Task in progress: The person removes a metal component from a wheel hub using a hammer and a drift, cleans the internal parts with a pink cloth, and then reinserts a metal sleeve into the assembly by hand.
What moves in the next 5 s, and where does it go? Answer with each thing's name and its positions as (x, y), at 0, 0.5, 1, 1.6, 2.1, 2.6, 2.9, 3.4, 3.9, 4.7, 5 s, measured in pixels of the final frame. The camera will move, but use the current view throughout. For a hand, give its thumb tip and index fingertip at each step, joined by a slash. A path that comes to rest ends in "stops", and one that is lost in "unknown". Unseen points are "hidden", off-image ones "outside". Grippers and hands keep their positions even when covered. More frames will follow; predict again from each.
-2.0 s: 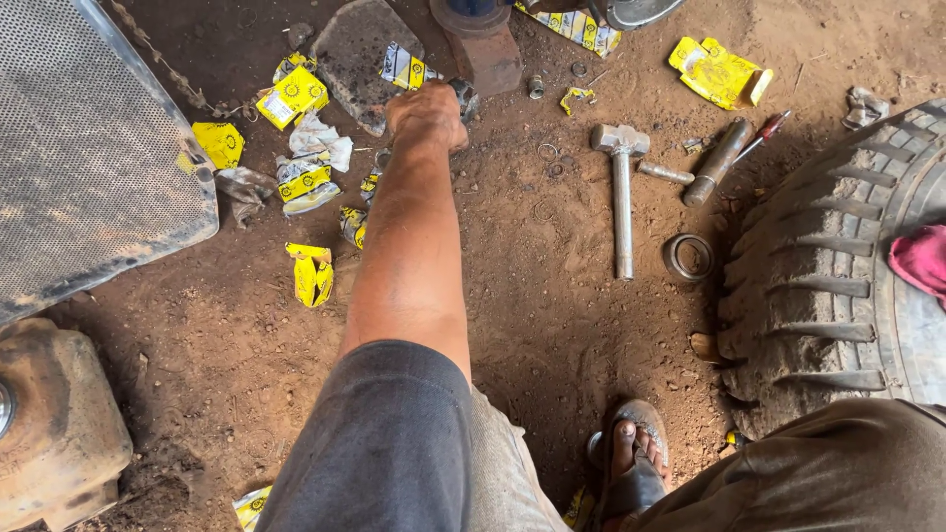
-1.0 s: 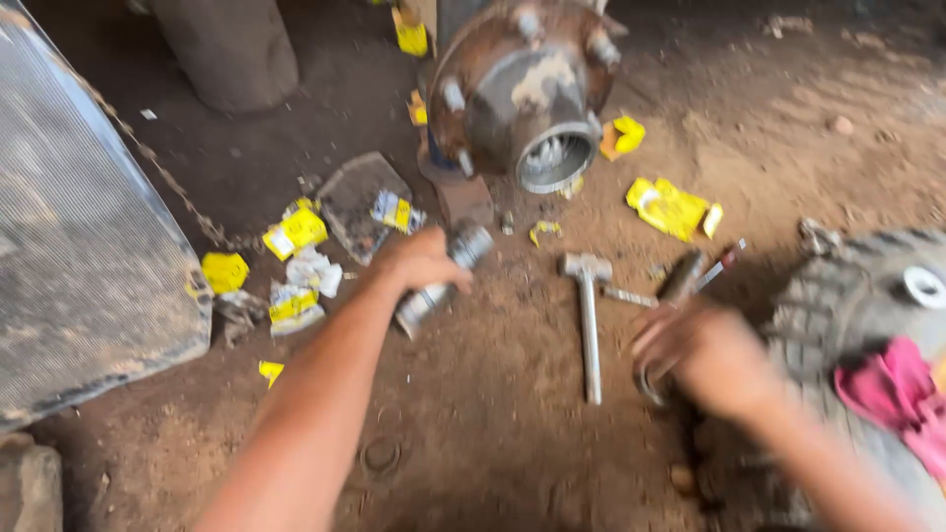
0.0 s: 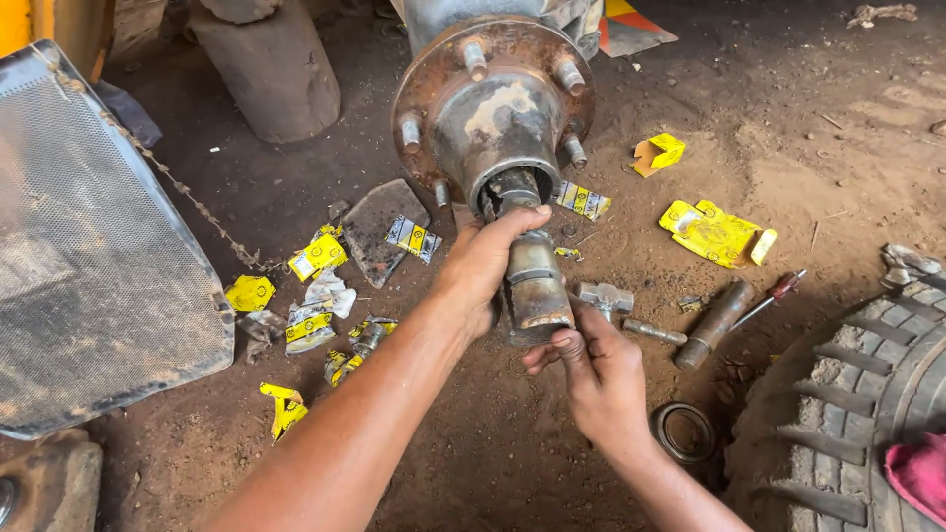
split steel pipe drift: (531, 259) (523, 267) (525, 261) (527, 262) (535, 260) (523, 267) (525, 263) (539, 255) (547, 254) (541, 247) (553, 264)
steel hammer: (605, 304) (605, 304) (605, 304) (605, 304) (605, 304) (597, 348) (601, 355) (613, 484) (586, 401) (638, 426) (589, 359)
left hand: (542, 216)/(530, 223) (536, 218)/(528, 225) (542, 222)/(522, 227) (544, 232)/(530, 234) (554, 230)/(535, 227) (542, 235)/(528, 238) (543, 233)/(529, 237) (556, 220)/(543, 220) (560, 220)/(546, 219) (554, 210)/(543, 208) (565, 226)/(556, 228)
right hand: (552, 330)/(541, 310) (547, 336)/(539, 304) (548, 334)/(550, 296) (550, 333)/(549, 298) (588, 358)/(612, 362) (584, 373)/(603, 380) (593, 381)/(588, 390) (591, 446)/(597, 432) (582, 379)/(589, 361) (599, 422)/(607, 389) (577, 380)/(583, 358)

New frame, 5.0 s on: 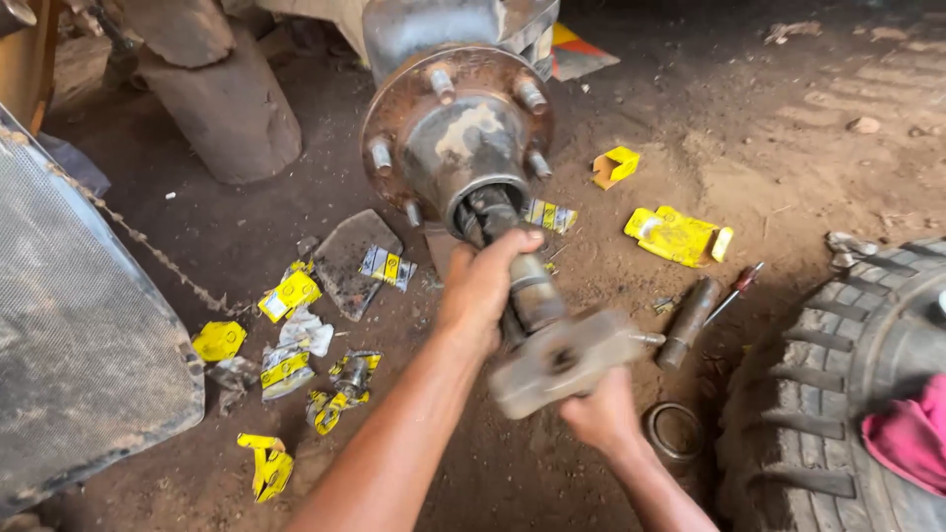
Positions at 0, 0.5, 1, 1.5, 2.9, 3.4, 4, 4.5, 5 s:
split steel pipe drift: (523, 276) (509, 258) (513, 269) (511, 269) (506, 266) (508, 265) (499, 259) (508, 264) (520, 270)
steel hammer: (571, 366) (555, 354) (562, 371) (544, 366) (563, 406) (542, 361) (556, 448) (551, 457) (635, 483)
left hand: (530, 239)/(523, 241) (518, 229)/(513, 234) (523, 236)/(520, 236) (522, 226)/(514, 225) (515, 229)/(511, 227) (520, 226)/(511, 223) (508, 218)/(500, 219) (517, 224)/(514, 224) (523, 222)/(517, 225)
right hand: (562, 389)/(565, 366) (544, 371)/(559, 362) (574, 391)/(570, 367) (554, 375)/(557, 351) (566, 374)/(569, 363) (552, 373)/(556, 363) (594, 408)/(605, 419) (577, 438)/(585, 418) (610, 416)/(612, 428)

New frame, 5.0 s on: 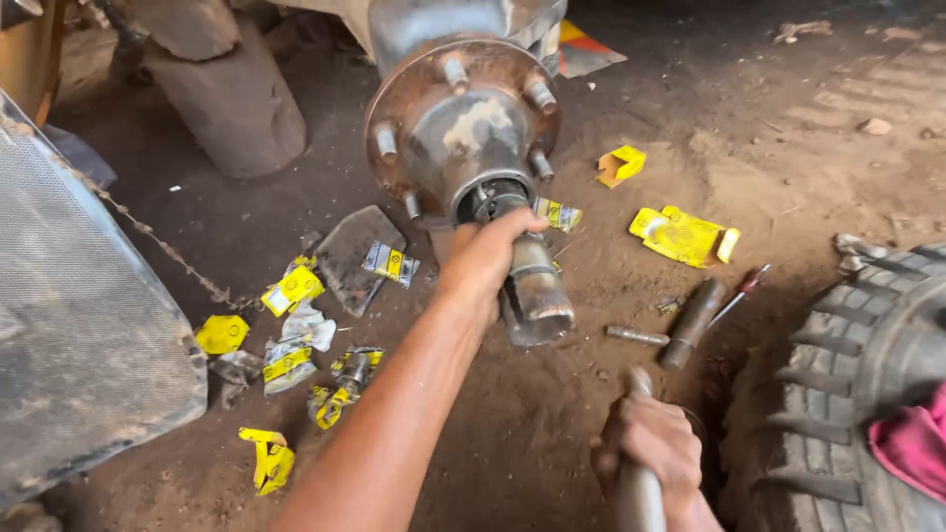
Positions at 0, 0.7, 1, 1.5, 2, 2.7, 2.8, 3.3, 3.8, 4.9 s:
split steel pipe drift: (528, 269) (510, 272) (507, 265) (505, 275) (504, 267) (460, 399) (412, 451) (357, 475) stops
steel hammer: (639, 480) (560, 476) (562, 466) (569, 403) (532, 377) (578, 441) (559, 428) (532, 432) stops
pink cloth: (912, 445) (912, 445) (912, 445) (912, 445) (912, 445) (912, 445) (912, 445) (912, 445) (715, 366) (248, 266)
left hand: (531, 223)/(524, 226) (524, 232)/(512, 233) (516, 223)/(506, 229) (516, 224)/(510, 229) (511, 221)/(508, 228) (495, 393)/(459, 367) (443, 455)/(416, 404) (359, 376)/(355, 372) (435, 337)/(409, 316) (399, 353)/(387, 336)
right hand: (612, 417)/(614, 429) (572, 466)/(577, 452) (574, 444)/(591, 427) (575, 410)/(580, 388) (567, 395)/(569, 383) (583, 477)/(592, 472) (580, 485)/(598, 474) (839, 353)/(872, 301) (755, 334)/(762, 312) (477, 275)/(489, 217)

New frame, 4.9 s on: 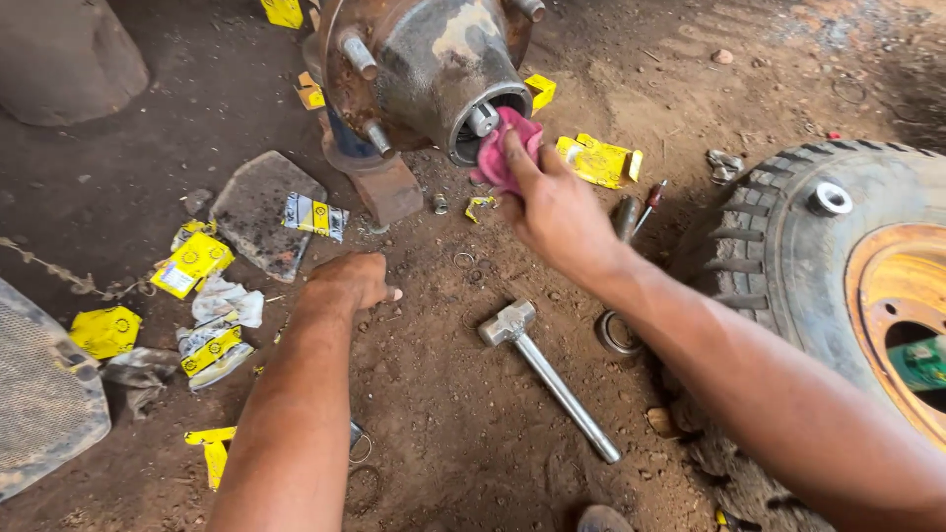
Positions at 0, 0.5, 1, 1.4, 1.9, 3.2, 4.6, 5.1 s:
pink cloth: (507, 151) (442, 206) (424, 156) (541, 111) (589, 127) (430, 230) (482, 314) (496, 241)
left hand: (398, 298)/(374, 285) (391, 308)/(375, 304) (397, 302)/(377, 288) (437, 323)/(419, 307) (412, 317)/(396, 316) (411, 241)/(389, 205) (457, 213)/(438, 211) (418, 220)/(458, 228)
right hand: (502, 199)/(509, 137) (470, 206)/(479, 187) (444, 148)/(429, 138) (522, 136)/(489, 130) (521, 146)/(494, 143) (417, 193)/(375, 238) (427, 301)/(422, 288) (445, 259)/(431, 237)

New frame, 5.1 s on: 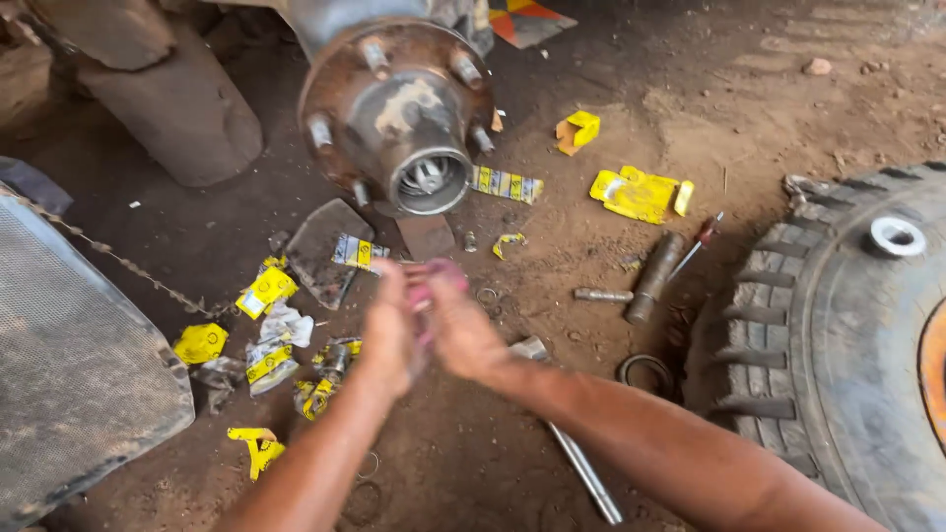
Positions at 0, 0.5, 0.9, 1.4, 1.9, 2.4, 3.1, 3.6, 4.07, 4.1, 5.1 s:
pink cloth: (430, 291) (427, 256) (450, 288) (379, 202) (376, 199) (350, 236) (350, 335) (421, 338) (468, 280) (464, 276) (318, 344)
shiny steel sleeve nut: (894, 236) (894, 236) (894, 236) (894, 236) (894, 236) (894, 236) (905, 228) (630, 239) (415, 233) (407, 228) (332, 212)
left hand: (381, 265)/(434, 271) (427, 273)/(441, 243) (448, 270)/(455, 256) (357, 151)/(347, 158) (357, 154)/(341, 156) (352, 189)/(333, 198) (388, 311)/(377, 304) (481, 311)/(464, 316) (486, 244)/(486, 224) (477, 240)/(477, 223) (332, 326)/(327, 328)
right hand: (418, 301)/(412, 278) (457, 278)/(434, 268) (467, 344)/(458, 338) (423, 127)/(470, 138) (428, 128)/(461, 147) (449, 125)/(469, 142) (871, 235)/(913, 200) (653, 239)/(643, 225) (481, 225)/(492, 207) (471, 226)/(483, 207) (422, 168)/(447, 193)

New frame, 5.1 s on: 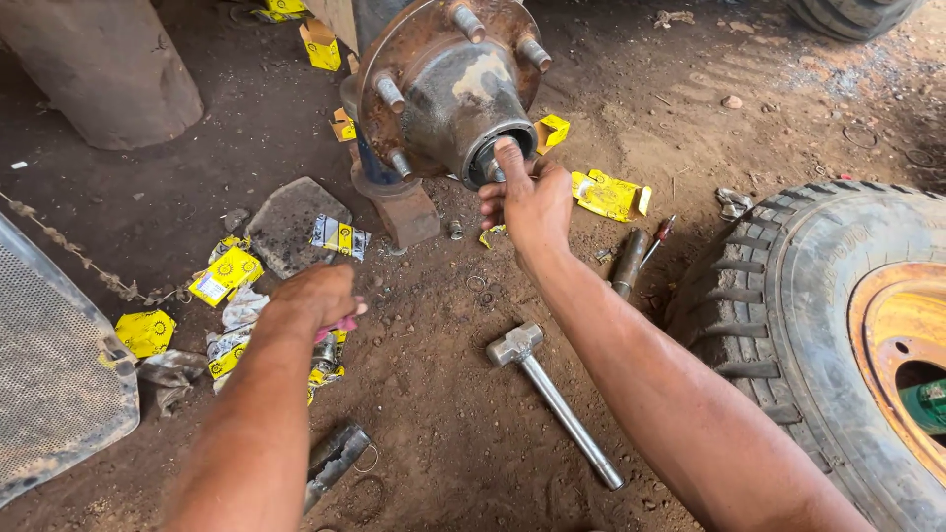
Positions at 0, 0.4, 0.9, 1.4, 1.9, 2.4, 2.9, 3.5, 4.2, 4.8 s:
pink cloth: (337, 325) (362, 320) (431, 251) (461, 229) (456, 232) (469, 217) (475, 216) (470, 214) (475, 211) (464, 217)
shiny steel sleeve nut: (498, 166) (491, 167) (501, 170) (525, 155) (526, 161) (519, 153) (528, 153) (524, 155) (515, 150) (531, 144)
left hand: (355, 305)/(345, 309) (377, 310)/(365, 308) (439, 187)/(436, 216) (458, 153)/(452, 183) (495, 180)/(457, 198) (493, 178)/(456, 199) (502, 181)/(459, 196) (494, 167)/(457, 197) (490, 177)/(453, 196) (491, 182)/(458, 192)
right hand: (502, 142)/(506, 171) (473, 176)/(515, 161) (513, 145)/(488, 195) (498, 160)/(508, 185) (519, 151)/(503, 179) (502, 148)/(498, 181) (508, 152)/(504, 182) (515, 140)/(495, 192) (516, 152)/(510, 192) (533, 152)/(495, 203)

